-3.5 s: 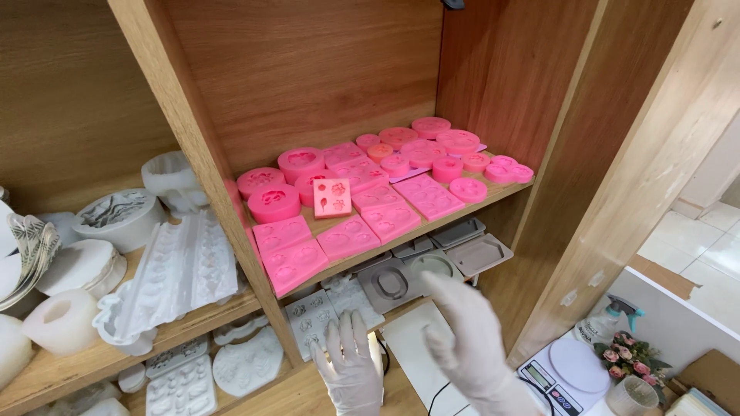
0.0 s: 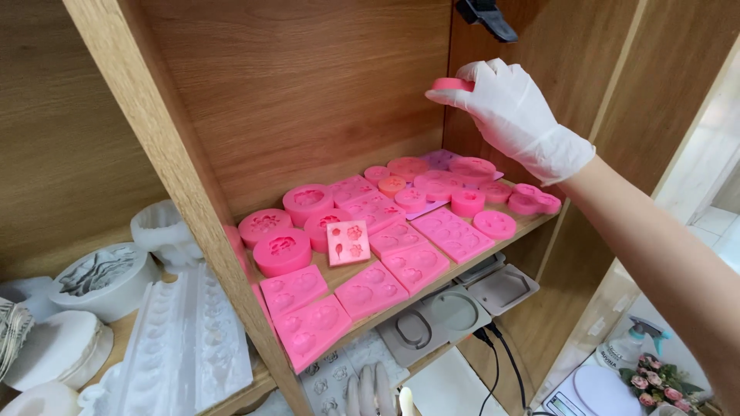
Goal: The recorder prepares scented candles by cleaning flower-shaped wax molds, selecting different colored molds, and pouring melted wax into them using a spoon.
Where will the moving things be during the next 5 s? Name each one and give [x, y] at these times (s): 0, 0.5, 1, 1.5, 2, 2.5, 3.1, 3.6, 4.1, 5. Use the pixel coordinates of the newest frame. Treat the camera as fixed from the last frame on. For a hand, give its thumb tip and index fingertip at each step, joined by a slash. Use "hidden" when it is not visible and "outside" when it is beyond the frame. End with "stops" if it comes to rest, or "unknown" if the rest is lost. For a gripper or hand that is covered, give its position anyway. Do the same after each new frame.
pink round silicone mold with small cavities: [452, 86] [501, 358] [490, 412] [432, 405] [448, 392] [479, 406] outside outside [446, 388] [572, 415]
pink round silicone mold with large petal cavities: [472, 169] [472, 169] [472, 169] [472, 169] [491, 167] [503, 168] [515, 150] [525, 153] [513, 151] [714, 315]
left hand: [398, 384]/[380, 367] [463, 370]/[487, 316] [449, 411]/[453, 352] outside/[399, 359] [417, 405]/[411, 350] outside/[439, 359] outside/[423, 385] outside/[429, 380] [413, 402]/[409, 351] [523, 412]/[534, 376]
right hand: [469, 106]/[436, 95] [538, 376]/[520, 349] [591, 190]/[596, 144] [507, 153]/[472, 138] [521, 181]/[480, 148] [521, 155]/[501, 140] [535, 134]/[513, 113] [539, 132]/[516, 118] [522, 135]/[499, 128] outside

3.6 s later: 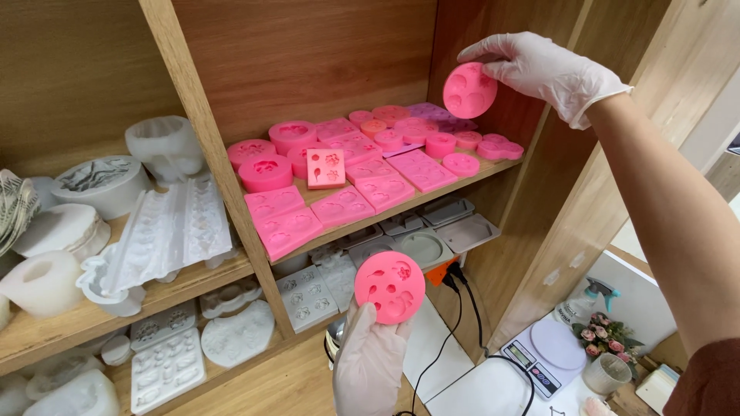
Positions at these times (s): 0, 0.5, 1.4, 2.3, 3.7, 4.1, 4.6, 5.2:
pink round silicone mold with small cavities: [390, 287] [382, 273] [482, 304] outside outside outside outside outside
pink round silicone mold with large petal cavities: [469, 90] [463, 91] [590, 216] outside outside outside outside outside
left hand: [367, 309]/[373, 272] [360, 292]/[362, 258] [452, 306]/[468, 284] outside outside outside outside outside
right hand: [482, 70]/[464, 59] [472, 76]/[453, 70] [632, 218]/[641, 179] outside outside outside outside outside

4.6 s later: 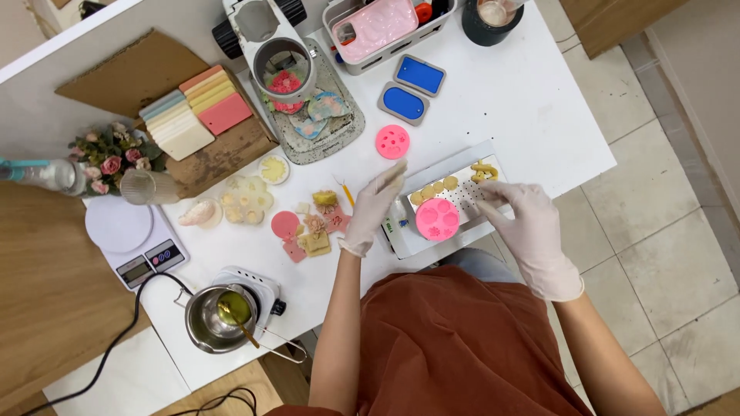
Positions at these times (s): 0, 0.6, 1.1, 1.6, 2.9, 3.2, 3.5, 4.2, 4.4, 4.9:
pink round silicone mold with large petal cavities: [437, 218] [437, 218] [437, 218] [437, 218] [437, 218] [424, 216] [424, 212] [428, 210] [434, 218] [434, 218]
perforated metal block: [456, 199] [456, 199] [456, 199] [456, 199] [439, 194] [446, 200] [444, 201] [459, 205] [462, 212] [462, 212]
yellow wax petal pieces: [434, 188] [412, 196] [422, 195] [433, 184] [462, 208] stops
left hand: [397, 181]/[399, 163] [404, 194]/[409, 185] [424, 193]/[423, 182] [443, 178]/[441, 165] [443, 218]/[402, 148] [447, 236]/[401, 180] [452, 229]/[392, 179] [451, 237]/[383, 209] [372, 281]/[327, 282] [248, 375]/[277, 341]
right hand: [478, 207]/[484, 188] [432, 207]/[421, 186] [460, 201]/[449, 181] [468, 208]/[456, 185] [473, 199]/[498, 154] [479, 202]/[496, 161] [504, 207]/[505, 180] [526, 210]/[522, 191] [524, 211]/[522, 196] [311, 350]/[291, 334]

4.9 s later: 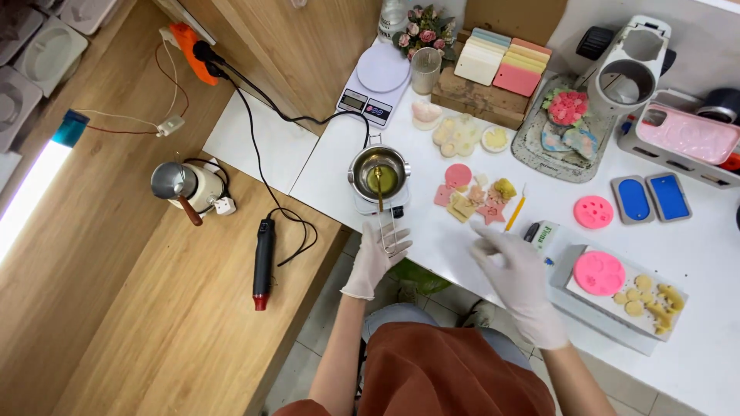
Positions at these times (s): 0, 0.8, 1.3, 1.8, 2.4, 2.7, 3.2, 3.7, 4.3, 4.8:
steel melting pot with wire handle: [378, 173] [366, 166] [360, 163] [398, 163] [526, 188] [588, 208] [612, 209] [623, 211] [632, 213] [639, 216]
long gold spoon: [379, 188] [367, 162] [368, 158] [445, 176] [580, 222] [624, 242] [658, 249] [652, 252] [642, 254] [635, 255]
left hand: [364, 223]/[394, 223] [358, 206]/[388, 216] [359, 204]/[374, 218] [388, 209]/[392, 226] [495, 245]/[490, 261] [548, 265]/[540, 278] [567, 267]/[561, 278] [574, 269]/[569, 278] [581, 270]/[574, 281] [585, 273]/[583, 280]
right hand: [473, 252]/[476, 227] [357, 176]/[363, 165] [366, 153]/[365, 146] [459, 177]/[451, 172] [647, 241]/[628, 233] [716, 262]/[690, 257] outside/[731, 266] outside/[727, 264] [736, 269]/[708, 260] [726, 265]/[699, 260]

